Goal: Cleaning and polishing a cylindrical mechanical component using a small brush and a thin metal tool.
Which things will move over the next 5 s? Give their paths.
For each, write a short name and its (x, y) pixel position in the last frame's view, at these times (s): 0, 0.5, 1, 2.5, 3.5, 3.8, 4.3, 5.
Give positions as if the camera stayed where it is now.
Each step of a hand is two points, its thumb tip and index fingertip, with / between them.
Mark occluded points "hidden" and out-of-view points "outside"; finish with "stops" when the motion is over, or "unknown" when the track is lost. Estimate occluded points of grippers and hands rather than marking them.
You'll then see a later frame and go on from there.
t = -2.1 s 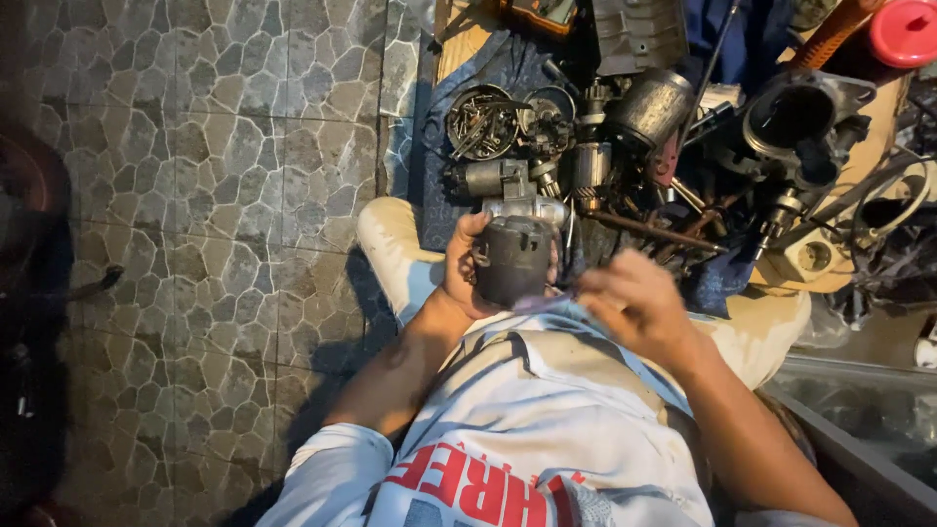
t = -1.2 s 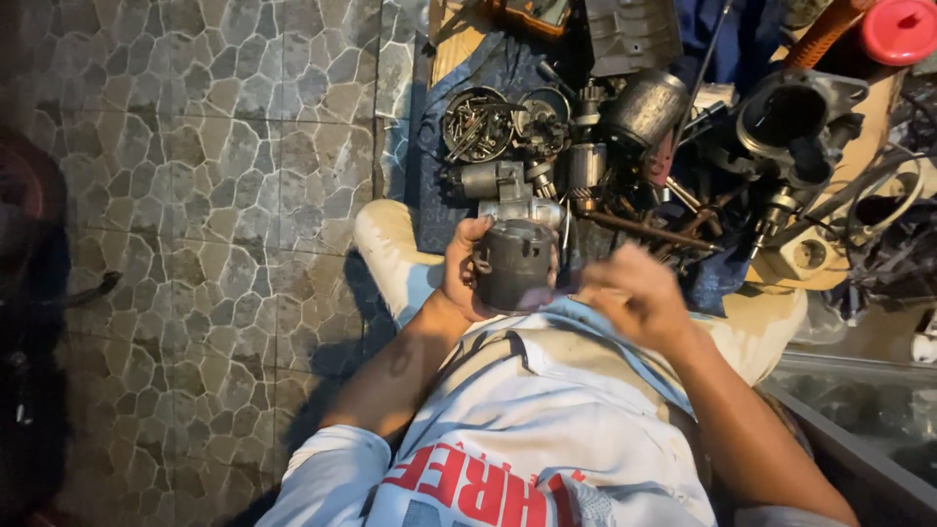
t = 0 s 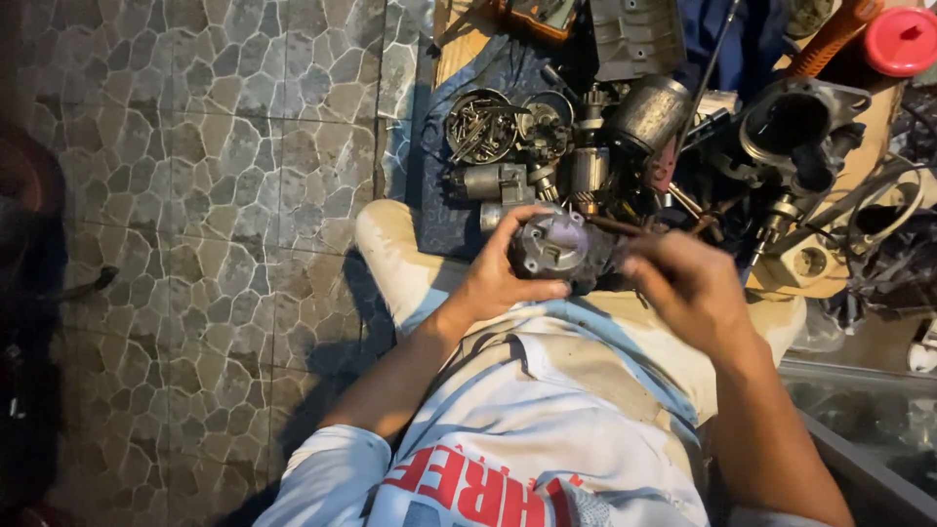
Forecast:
dark gray cylindrical motor housing: (548, 247) (535, 246) (541, 245) (535, 238) (530, 233) (536, 236) (536, 235) (542, 252)
purple toothbrush: (618, 250) (604, 248) (594, 264) (593, 278) (580, 266) (583, 262) (589, 264) (603, 254)
left hand: (572, 299)/(553, 212) (557, 275)/(529, 208) (563, 278)/(548, 206) (559, 270)/(528, 201) (560, 260)/(515, 200) (562, 265)/(523, 200) (563, 272)/(529, 202) (558, 276)/(534, 215)
right hand: (631, 268)/(623, 253) (613, 264)/(611, 253) (604, 274)/(599, 259) (607, 263)/(607, 251) (584, 274)/(586, 279) (589, 272)/(592, 276) (599, 273)/(606, 279) (605, 274)/(611, 279)

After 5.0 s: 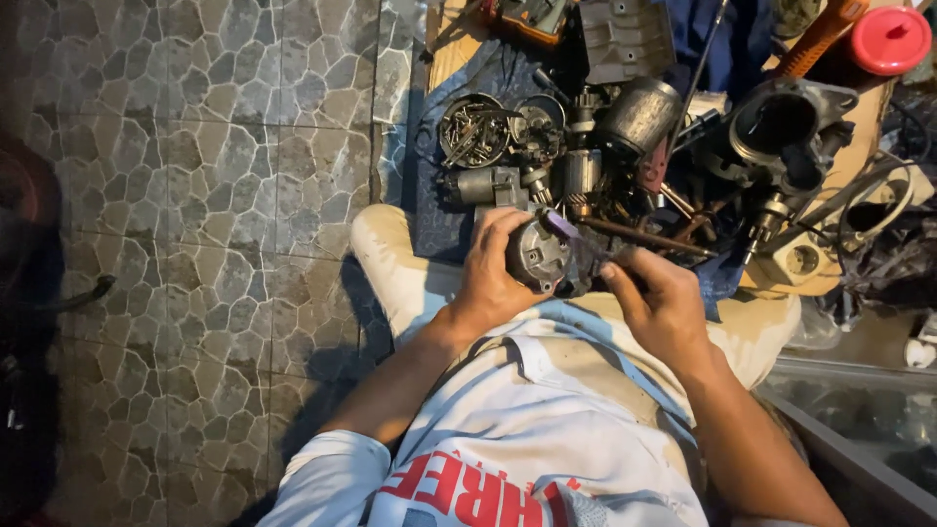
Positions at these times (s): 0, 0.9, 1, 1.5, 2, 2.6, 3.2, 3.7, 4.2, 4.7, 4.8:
dark gray cylindrical motor housing: (539, 253) (532, 252) (535, 253) (535, 256) (529, 249) (535, 256) (491, 237) (515, 253) (495, 244) (498, 240) (513, 247)
purple toothbrush: (599, 255) (607, 260) (595, 259) (601, 256) (611, 253) (589, 250) (642, 243) (579, 247) (577, 256) (616, 251) (616, 246)
left hand: (555, 278)/(530, 217) (537, 267)/(528, 214) (538, 272)/(531, 215) (545, 277)/(535, 220) (554, 274)/(524, 212) (557, 287)/(528, 222) (476, 214)/(499, 187) (479, 206)/(537, 222) (461, 199)/(515, 218) (462, 199)/(511, 203) (477, 213)/(514, 207)
right hand: (601, 275)/(607, 280) (619, 281)/(642, 289) (609, 276)/(627, 288) (606, 271)/(611, 269) (618, 267)/(621, 265) (598, 264)/(600, 263) (645, 265)/(639, 253) (580, 253)/(578, 236) (582, 267)/(580, 255) (621, 267)/(613, 257) (621, 263)/(616, 252)

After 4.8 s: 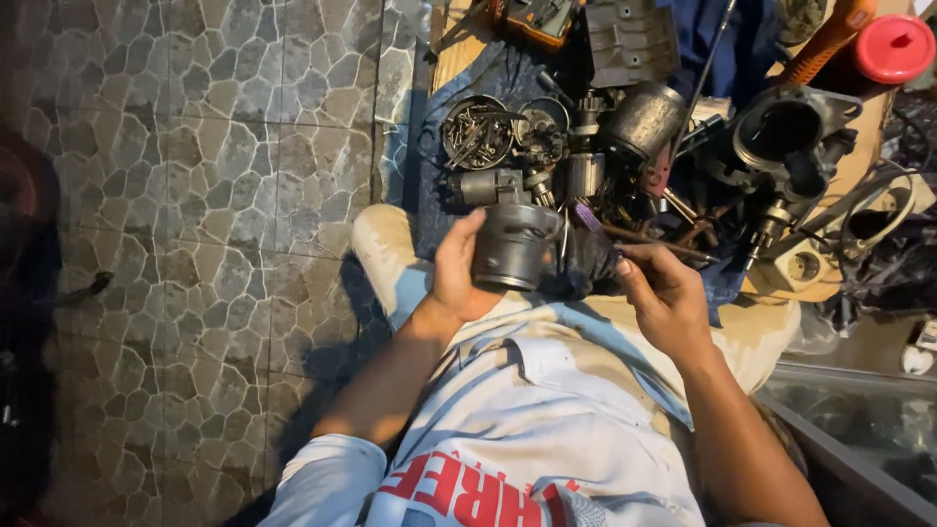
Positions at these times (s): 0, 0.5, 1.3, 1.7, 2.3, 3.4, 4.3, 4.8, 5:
dark gray cylindrical motor housing: (514, 247) (538, 261) (541, 275) (535, 260) (530, 260) (523, 258) (524, 254) (518, 246) (528, 254)
purple toothbrush: (616, 247) (614, 249) (589, 258) (589, 253) (589, 253) (594, 270) (600, 254) (639, 242) (604, 257)
left hand: (478, 213)/(515, 208) (541, 269)/(533, 206) (556, 294)/(551, 232) (561, 282)/(549, 213) (555, 294)/(538, 216) (545, 315)/(538, 224) (558, 297)/(536, 212) (545, 295)/(524, 211) (563, 299)/(534, 217)
right hand: (621, 264)/(616, 253) (626, 271)/(621, 255) (600, 275)/(596, 266) (599, 270)/(598, 261) (594, 269)/(594, 260) (616, 287)/(612, 289) (611, 268)/(612, 261) (647, 265)/(651, 258) (611, 278)/(608, 270)

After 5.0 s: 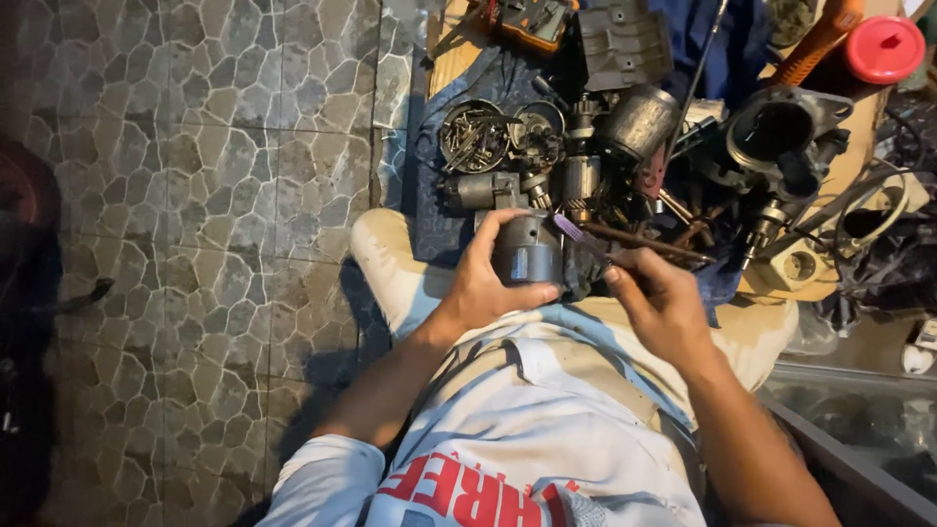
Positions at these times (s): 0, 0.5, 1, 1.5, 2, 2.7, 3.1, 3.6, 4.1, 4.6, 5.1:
dark gray cylindrical motor housing: (527, 253) (537, 247) (528, 243) (526, 240) (546, 251) (529, 250) (519, 241) (537, 254) (528, 249) (530, 251) (523, 247)
purple toothbrush: (603, 256) (586, 253) (586, 255) (586, 255) (590, 242) (577, 252) (579, 262) (593, 252) (599, 274) (584, 267) (594, 248)
left hand: (562, 298)/(532, 216) (573, 283)/(530, 211) (572, 277)/(520, 204) (570, 272)/(517, 203) (579, 293)/(538, 212) (561, 284)/(519, 211) (556, 281)/(511, 201) (565, 303)/(542, 210) (537, 283)/(532, 200) (510, 245)/(536, 200) (498, 228)/(527, 201)
right hand: (610, 276)/(607, 269) (591, 264)/(586, 268) (591, 271)/(586, 272) (590, 267)/(585, 268) (596, 261)/(592, 261) (583, 263)/(591, 274) (590, 278)/(596, 285) (606, 268)/(604, 271) (610, 291)/(608, 292) (591, 284)/(589, 278) (598, 266)/(601, 268)

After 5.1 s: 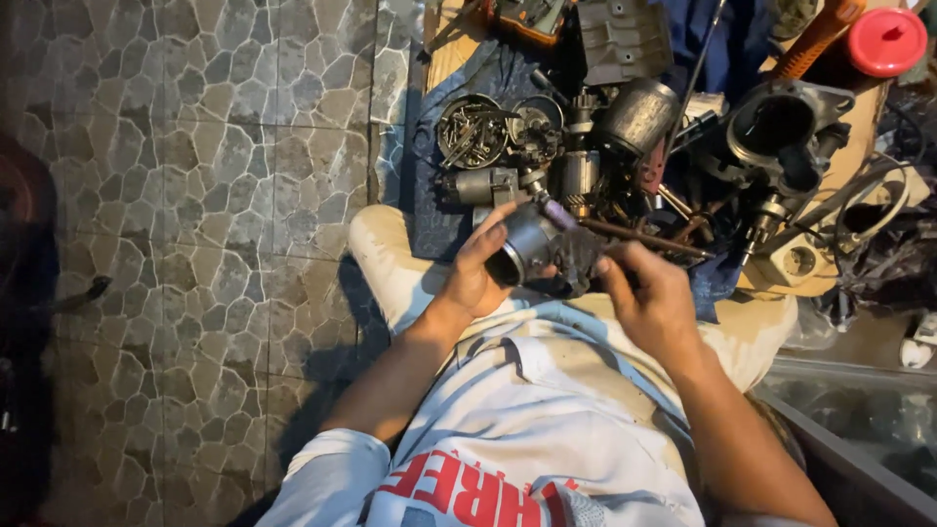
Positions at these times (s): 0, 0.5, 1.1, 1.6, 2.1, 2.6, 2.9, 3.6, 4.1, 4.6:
dark gray cylindrical motor housing: (523, 244) (521, 246) (518, 223) (517, 210) (507, 204) (492, 196) (491, 200) (486, 206) (489, 204) (493, 204)
purple toothbrush: (594, 246) (587, 250) (596, 261) (563, 271) (550, 252) (547, 249) (553, 249) (561, 236) (558, 233) (564, 241)
left hand: (499, 225)/(527, 199) (490, 214)/(526, 211) (503, 215)/(513, 199) (496, 190)/(519, 194) (530, 212)/(484, 189) (510, 191)/(475, 187) (506, 191)/(471, 190) (512, 196)/(468, 196) (518, 199)/(473, 197) (522, 209)/(475, 197)
right hand: (598, 264)/(601, 266) (595, 263)/(599, 267) (615, 284)/(610, 274) (609, 315)/(592, 279) (579, 291)/(558, 264) (595, 294)/(568, 269) (600, 288)/(580, 268) (604, 276)/(578, 248) (598, 272)/(572, 244) (611, 282)/(580, 251)

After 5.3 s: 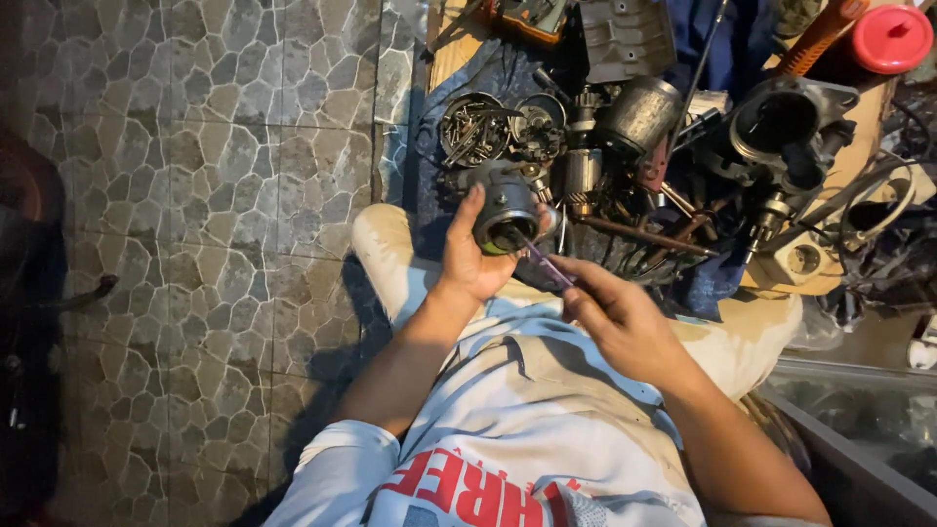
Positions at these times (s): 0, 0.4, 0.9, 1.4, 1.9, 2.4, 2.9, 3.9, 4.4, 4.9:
dark gray cylindrical motor housing: (504, 208) (498, 200) (496, 195) (496, 194) (486, 185) (487, 186) (498, 190) (496, 187) (494, 191) (487, 175)
purple toothbrush: (546, 263) (536, 268) (534, 271) (528, 265) (530, 258) (535, 250) (533, 249) (546, 234) (539, 243) (556, 240)
left hand: (475, 181)/(508, 181) (494, 189)/(496, 174) (476, 185)/(487, 174) (463, 173)/(487, 173) (429, 166)/(482, 166) (428, 165)/(483, 166) (461, 174)/(488, 176) (489, 180)/(495, 173) (486, 181)/(497, 182) (477, 170)/(491, 166)
right hand: (571, 299)/(549, 266) (556, 299)/(535, 269) (561, 317)/(542, 274) (547, 305)/(531, 270) (559, 305)/(539, 273) (560, 290)/(540, 261) (568, 290)/(540, 262) (582, 269)/(558, 244) (576, 280)/(551, 253) (592, 275)/(568, 251)

